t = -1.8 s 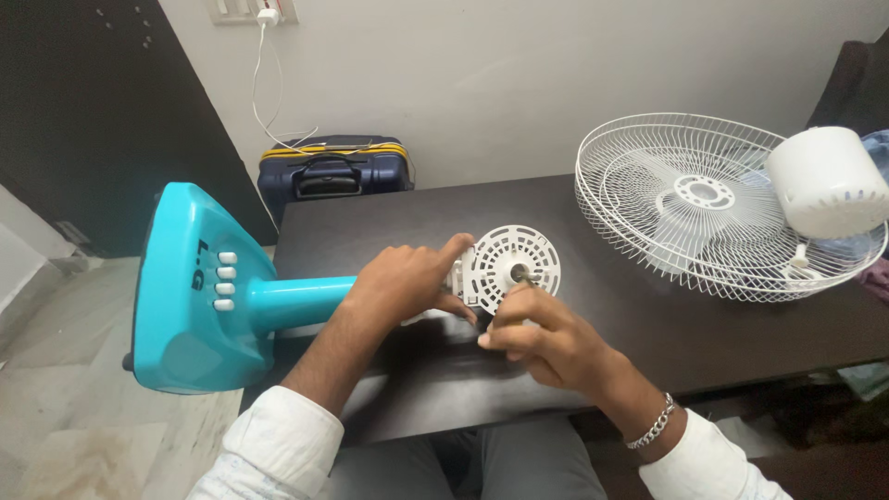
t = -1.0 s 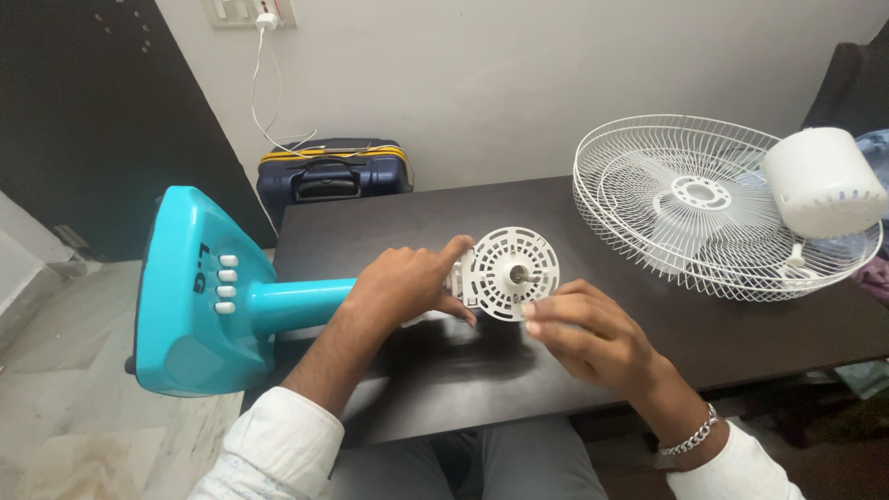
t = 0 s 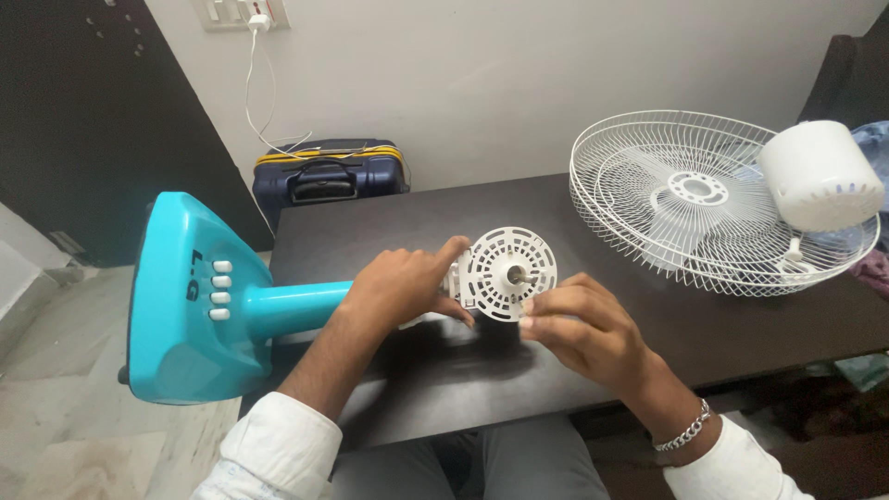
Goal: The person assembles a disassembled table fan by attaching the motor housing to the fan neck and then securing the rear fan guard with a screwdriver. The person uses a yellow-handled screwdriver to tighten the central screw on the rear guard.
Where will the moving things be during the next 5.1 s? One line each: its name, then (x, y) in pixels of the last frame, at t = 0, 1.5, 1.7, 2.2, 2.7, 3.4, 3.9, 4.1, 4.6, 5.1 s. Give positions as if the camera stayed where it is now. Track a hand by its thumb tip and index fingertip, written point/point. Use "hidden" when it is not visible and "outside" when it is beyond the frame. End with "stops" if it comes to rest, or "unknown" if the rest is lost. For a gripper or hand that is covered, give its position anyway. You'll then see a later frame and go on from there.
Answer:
right hand: (524, 332)/(528, 320) (534, 320)/(539, 292) (538, 316)/(539, 290) (539, 316)/(541, 288) (541, 317)/(541, 284) (539, 321)/(538, 295) (542, 328)/(539, 306) (542, 329)/(538, 306) (540, 328)/(539, 304) (540, 318)/(540, 297)

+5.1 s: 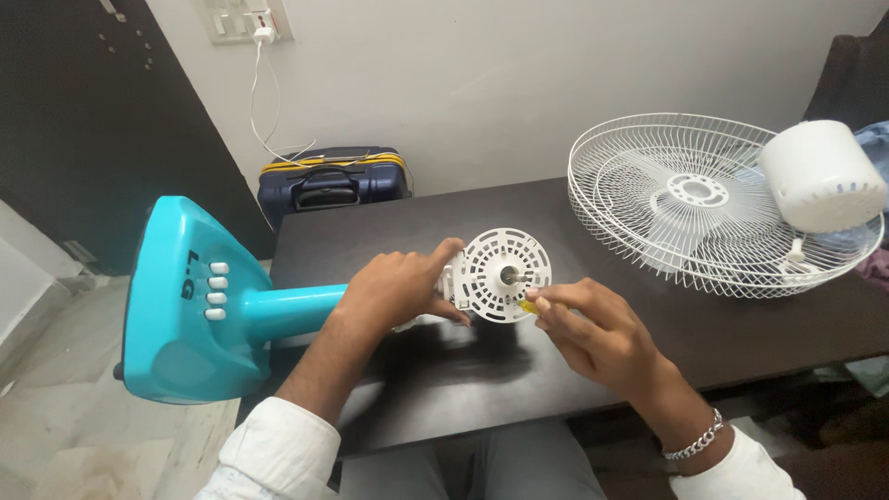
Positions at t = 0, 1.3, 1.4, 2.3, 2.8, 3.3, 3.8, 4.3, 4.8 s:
yellow-handled screwdriver: (529, 306) (514, 317) hidden hidden hidden hidden hidden hidden (521, 291)
right hand: (535, 322)/(534, 301) (512, 344)/(513, 326) (518, 343)/(516, 311) (522, 326)/(515, 303) (521, 318)/(517, 297) (523, 313)/(519, 292) (527, 318)/(517, 297) (527, 319)/(517, 297) (528, 312)/(522, 286)

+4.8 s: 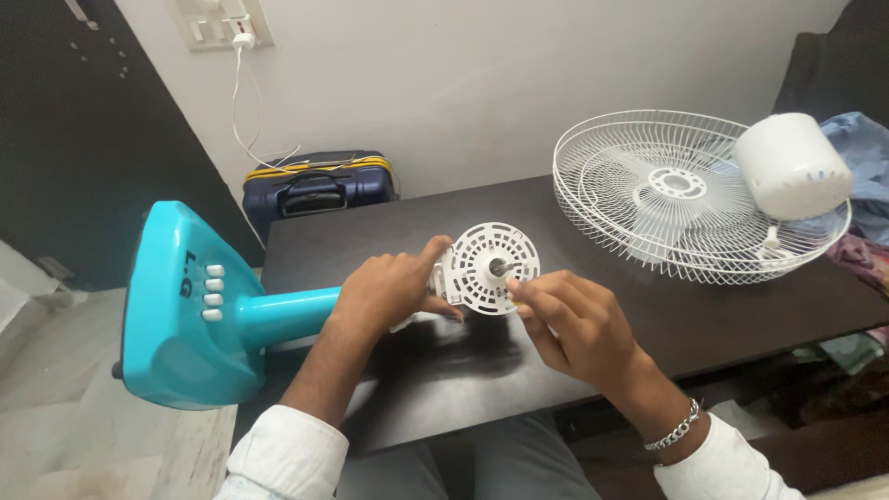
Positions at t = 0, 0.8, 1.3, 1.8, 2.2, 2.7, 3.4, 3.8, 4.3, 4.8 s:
yellow-handled screwdriver: (511, 286) (514, 302) (509, 297) (510, 296) (509, 290) (507, 278) (498, 281) (497, 295) (519, 308) (517, 298)
right hand: (519, 306)/(512, 281) (508, 321)/(511, 312) (495, 324)/(499, 303) (495, 326)/(495, 305) (499, 321)/(501, 301) (507, 306)/(509, 280) (513, 310)/(504, 294) (496, 323)/(496, 308) (513, 314)/(510, 291) (501, 316)/(524, 284)

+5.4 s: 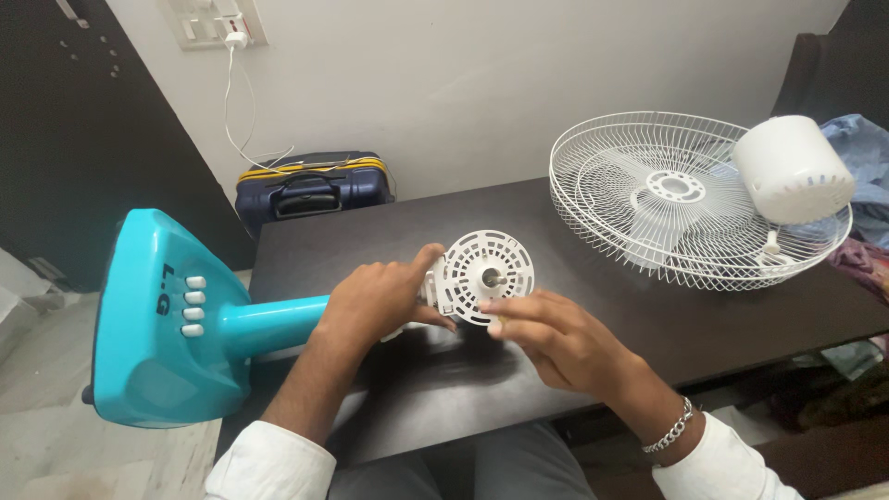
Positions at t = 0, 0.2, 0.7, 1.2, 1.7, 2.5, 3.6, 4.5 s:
teal table fan body with white motor plate: (278, 324) (280, 325) (280, 325) (276, 325) (278, 324) (280, 326) (285, 315) (331, 272)
yellow-handled screwdriver: (510, 307) (510, 307) (509, 306) (549, 289) (603, 284) (621, 275) (621, 275) hidden
left hand: (456, 333)/(435, 253) (456, 333)/(435, 253) (457, 335)/(437, 253) (456, 333)/(434, 254) (458, 333)/(434, 252) (458, 333)/(434, 249) (454, 326)/(438, 250) (470, 296)/(475, 236)
right hand: (512, 333)/(499, 325) (501, 333)/(499, 324) (505, 317)/(510, 294) (550, 312)/(567, 301) (595, 310)/(584, 296) (583, 315)/(587, 295) (558, 332)/(569, 275) (537, 285)/(549, 251)

